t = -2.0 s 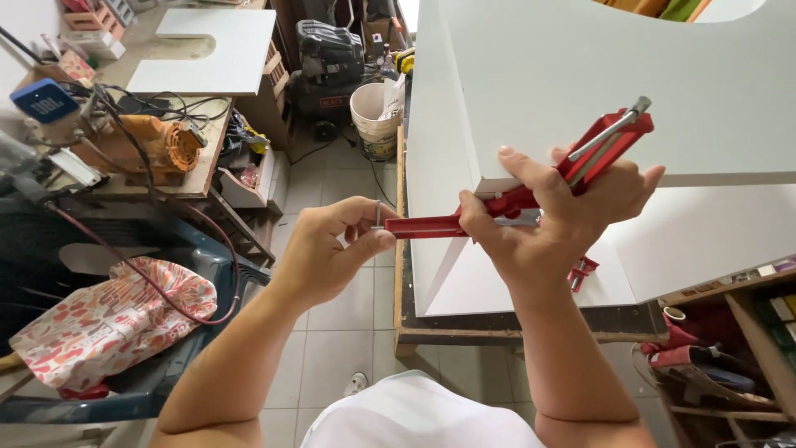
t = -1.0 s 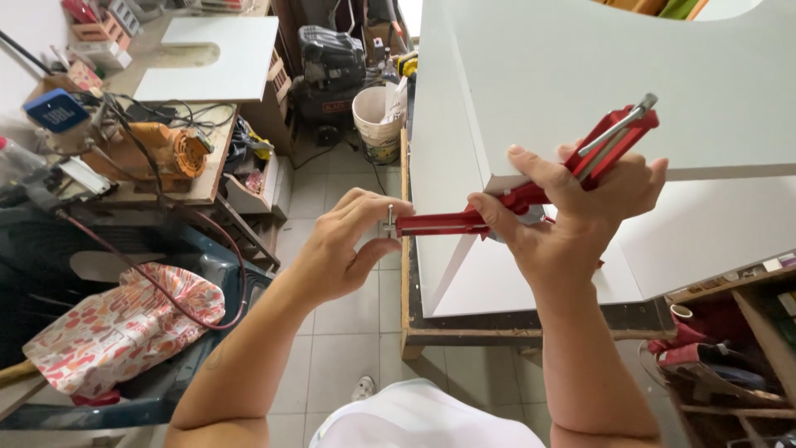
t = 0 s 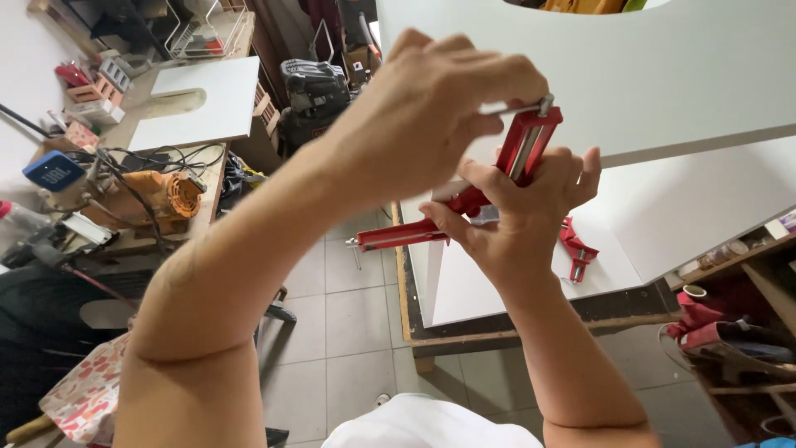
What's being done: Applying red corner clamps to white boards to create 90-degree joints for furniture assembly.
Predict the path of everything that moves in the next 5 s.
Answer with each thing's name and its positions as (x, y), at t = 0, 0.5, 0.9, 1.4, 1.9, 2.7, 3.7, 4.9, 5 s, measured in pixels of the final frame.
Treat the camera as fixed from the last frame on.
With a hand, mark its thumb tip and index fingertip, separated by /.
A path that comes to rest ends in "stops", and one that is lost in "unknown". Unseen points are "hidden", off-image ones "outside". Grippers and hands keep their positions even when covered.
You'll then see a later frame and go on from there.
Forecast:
red corner clamp: (470, 200) (467, 200) (472, 208) (466, 210) (424, 239) (559, 117) (466, 203) (462, 190) (465, 191)
left hand: (504, 115)/(531, 113) (499, 79)/(486, 102) (562, 83)/(474, 128) (519, 135)/(552, 107) (636, 173)/(573, 147) (545, 132)/(503, 135) (400, 261)/(386, 198) (411, 228)/(424, 206) (413, 228)/(425, 208)
right hand: (418, 203)/(464, 174) (415, 200)/(454, 163) (430, 199)/(477, 195) (419, 193)/(482, 206) (429, 197)/(502, 154) (428, 195)/(477, 137) (418, 216)/(498, 159) (536, 150)/(585, 173) (537, 155)/(587, 176)

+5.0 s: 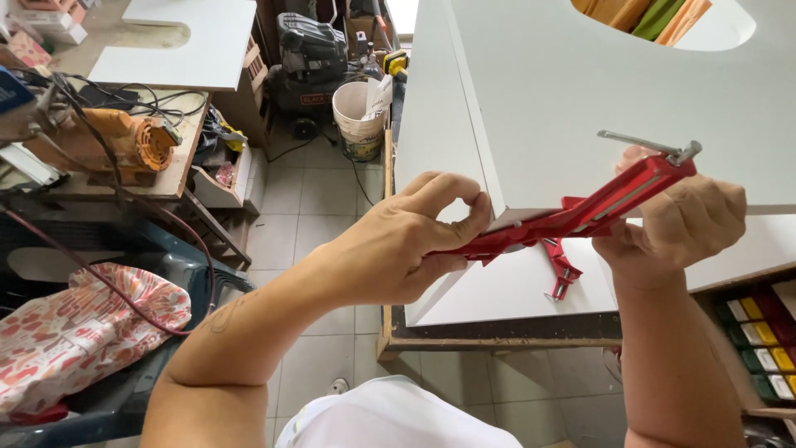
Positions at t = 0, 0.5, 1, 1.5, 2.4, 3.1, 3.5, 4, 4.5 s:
left hand: (470, 255)/(486, 236) (452, 128)/(476, 155) (524, 158)/(541, 173) (491, 218)/(525, 186) (499, 224)/(521, 190) (493, 224)/(527, 189) (501, 213)/(525, 190) (503, 208)/(518, 191) (496, 217)/(535, 189)
right hand: (609, 196)/(649, 226) (603, 222)/(653, 217) (598, 221)/(651, 211) (499, 280)/(531, 241) (474, 259)/(492, 273) (622, 226)/(683, 164) (604, 228)/(647, 204) (587, 226)/(638, 204) (615, 231)/(673, 157)

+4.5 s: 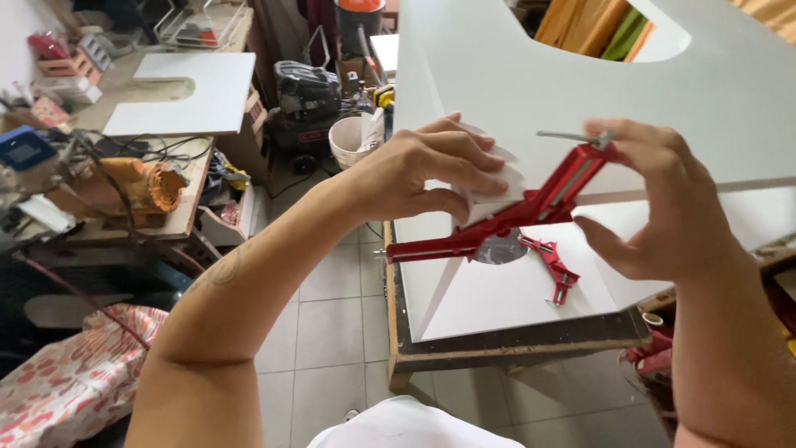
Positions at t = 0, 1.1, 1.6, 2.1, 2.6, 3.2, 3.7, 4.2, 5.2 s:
left hand: (471, 214)/(500, 185) (470, 252)/(494, 182) (469, 215)/(491, 188) (468, 219)/(490, 194) (418, 247)/(436, 169) (446, 296)/(455, 236) (418, 248)/(432, 230) (446, 137)/(449, 65) (478, 212)/(488, 201)
right hand: (575, 217)/(608, 148) (582, 166)/(543, 116) (591, 158)/(545, 111) (574, 168)/(645, 161) (590, 225)/(627, 175) (578, 169)/(605, 191) (550, 194)/(602, 194) (528, 210)/(568, 157) (463, 250)/(458, 243)

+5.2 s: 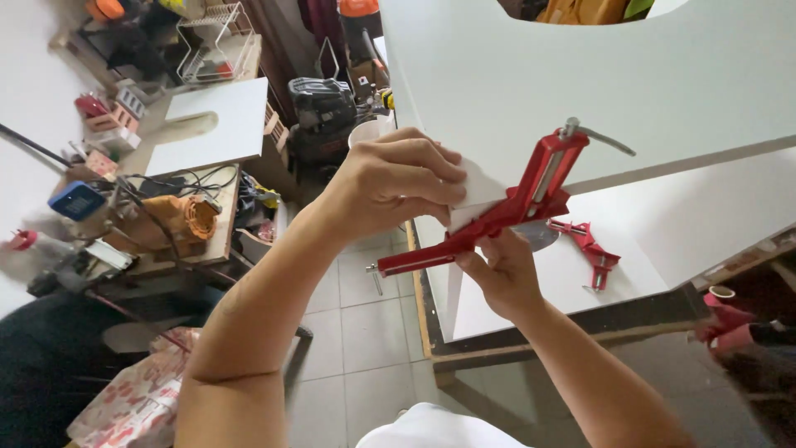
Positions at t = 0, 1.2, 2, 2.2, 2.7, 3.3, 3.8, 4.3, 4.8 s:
red corner clamp: (498, 218) (495, 222) (493, 223) (491, 224) (489, 224) (493, 221) (494, 222) (489, 221) (478, 228)
left hand: (457, 215)/(464, 203) (461, 221)/(471, 197) (400, 289)/(395, 264) (394, 281)/(390, 270) (391, 283)/(386, 269) (386, 257)/(395, 208) (447, 234)/(481, 191) (457, 222)/(467, 195) (454, 218)/(463, 204)
right hand: (460, 252)/(454, 244) (504, 213)/(555, 218) (459, 252)/(549, 165) (459, 255)/(543, 169) (455, 251)/(539, 178) (456, 245)/(543, 187) (583, 199)/(638, 131) (532, 143)/(625, 212) (559, 209)/(589, 98)

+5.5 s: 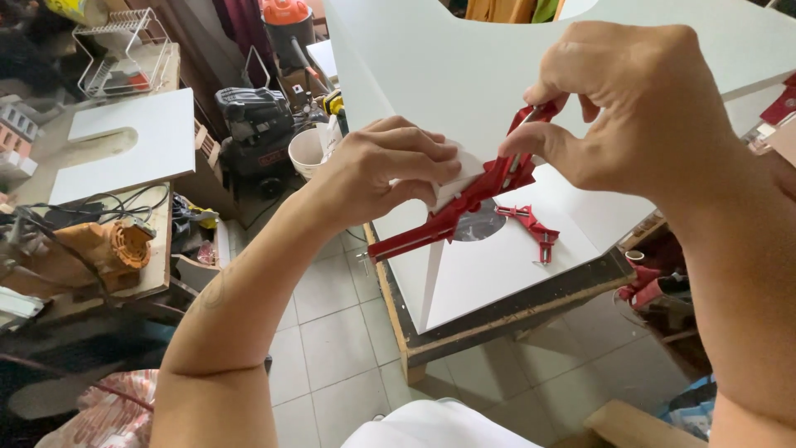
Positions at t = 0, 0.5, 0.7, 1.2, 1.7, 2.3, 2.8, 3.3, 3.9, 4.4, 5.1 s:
left hand: (443, 190)/(452, 178) (442, 192)/(450, 176) (441, 195)/(451, 174) (434, 172)/(454, 173) unknown
right hand: (490, 151)/(540, 114) (471, 114)/(548, 106) (469, 113)/(547, 106) (581, 226)/(594, 195) (721, 288)/(724, 282) outside outside outside outside outside outside

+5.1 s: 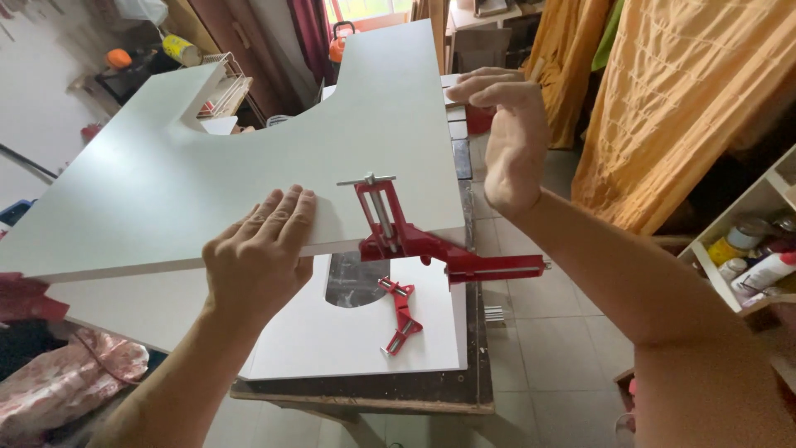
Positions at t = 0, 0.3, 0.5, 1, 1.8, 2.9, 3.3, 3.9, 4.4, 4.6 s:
left hand: (300, 224)/(310, 192) (325, 237)/(321, 215) (357, 279)/(360, 274) (433, 287)/(437, 248) (379, 292)/(371, 279) (385, 250)/(371, 233) (385, 250)/(370, 231) (379, 256)/(361, 230) (363, 256)/(353, 231) (356, 260)/(351, 229)
right hand: (507, 160)/(469, 108) (463, 255)/(469, 211) (422, 270)/(455, 230) (422, 252)/(460, 233) (457, 280)/(482, 244) (541, 262)/(532, 284) (545, 264)/(531, 289) (356, 180)/(430, 187) (364, 156)/(436, 175) (373, 146)/(435, 177)

